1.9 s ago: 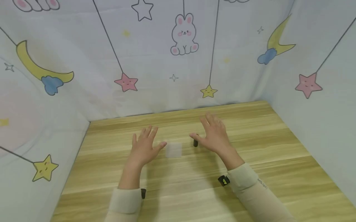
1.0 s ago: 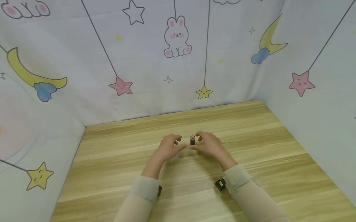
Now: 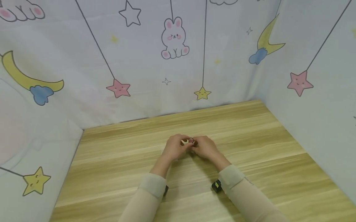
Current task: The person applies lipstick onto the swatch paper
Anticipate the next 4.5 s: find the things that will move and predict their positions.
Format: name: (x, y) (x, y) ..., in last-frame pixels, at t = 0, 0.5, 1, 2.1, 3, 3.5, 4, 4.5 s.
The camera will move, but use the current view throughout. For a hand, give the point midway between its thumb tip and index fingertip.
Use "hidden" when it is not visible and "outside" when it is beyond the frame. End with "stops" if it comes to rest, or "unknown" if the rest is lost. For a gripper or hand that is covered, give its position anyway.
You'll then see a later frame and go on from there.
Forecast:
black lipstick tube with red tip: (193, 144) (187, 134) (183, 127) (181, 128) (181, 128) (181, 129) (180, 126) (181, 126)
black lipstick cap: (191, 141) (180, 130) (173, 126) (171, 128) (170, 129) (169, 130) (162, 128) (159, 128)
left hand: (189, 140) (180, 130) (169, 126) (169, 129) (168, 131) (168, 131) (161, 129) (156, 128)
right hand: (186, 145) (179, 135) (175, 128) (173, 129) (173, 130) (173, 131) (175, 128) (177, 127)

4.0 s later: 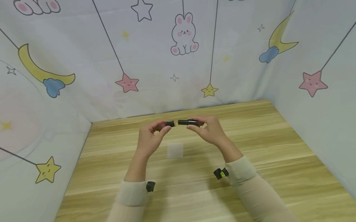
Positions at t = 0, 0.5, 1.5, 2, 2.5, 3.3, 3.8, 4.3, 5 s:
black lipstick cap: (170, 124) (166, 124) (156, 136) (150, 146) (148, 148) stops
left hand: (169, 125) (164, 124) (155, 137) (150, 145) (148, 148) (151, 144) (162, 135) (170, 128) (176, 124)

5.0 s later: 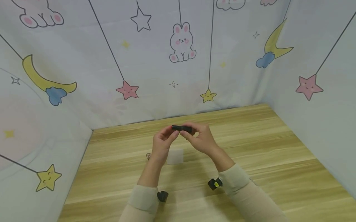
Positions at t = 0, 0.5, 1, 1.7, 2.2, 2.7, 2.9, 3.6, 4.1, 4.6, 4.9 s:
left hand: (175, 129) (174, 129) (172, 129) (173, 130) (174, 131) (175, 132) (174, 132) (171, 133) (167, 144) (165, 150) (164, 150)
right hand: (177, 130) (176, 131) (174, 132) (175, 132) (176, 133) (177, 134) (177, 134) (182, 127) (185, 126) stops

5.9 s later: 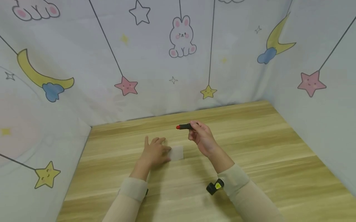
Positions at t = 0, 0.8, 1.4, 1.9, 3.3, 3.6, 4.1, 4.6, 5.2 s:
black lipstick tube with red tip: (185, 126) (181, 136) (178, 142) (179, 142) (178, 145) (178, 146) stops
right hand: (187, 124) (180, 132) (175, 139) (175, 140) (174, 143) (174, 145) stops

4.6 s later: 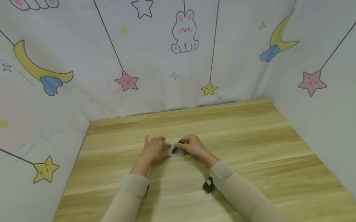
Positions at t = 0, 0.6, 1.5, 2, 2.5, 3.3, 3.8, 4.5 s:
black lipstick tube with red tip: (178, 146) (178, 146) (181, 138) (183, 128) (183, 124) (179, 124) stops
left hand: (168, 150) (168, 151) (168, 142) (167, 132) (169, 129) (174, 125) stops
right hand: (174, 145) (175, 143) (180, 135) (183, 126) (183, 122) (179, 121) stops

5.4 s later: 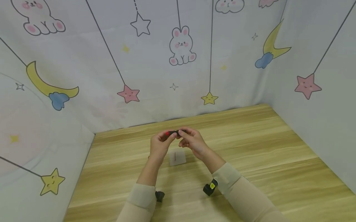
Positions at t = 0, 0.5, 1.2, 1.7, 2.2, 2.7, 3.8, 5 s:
left hand: (174, 132) (173, 132) (172, 132) (172, 132) (171, 132) (171, 132) (171, 133) (168, 138)

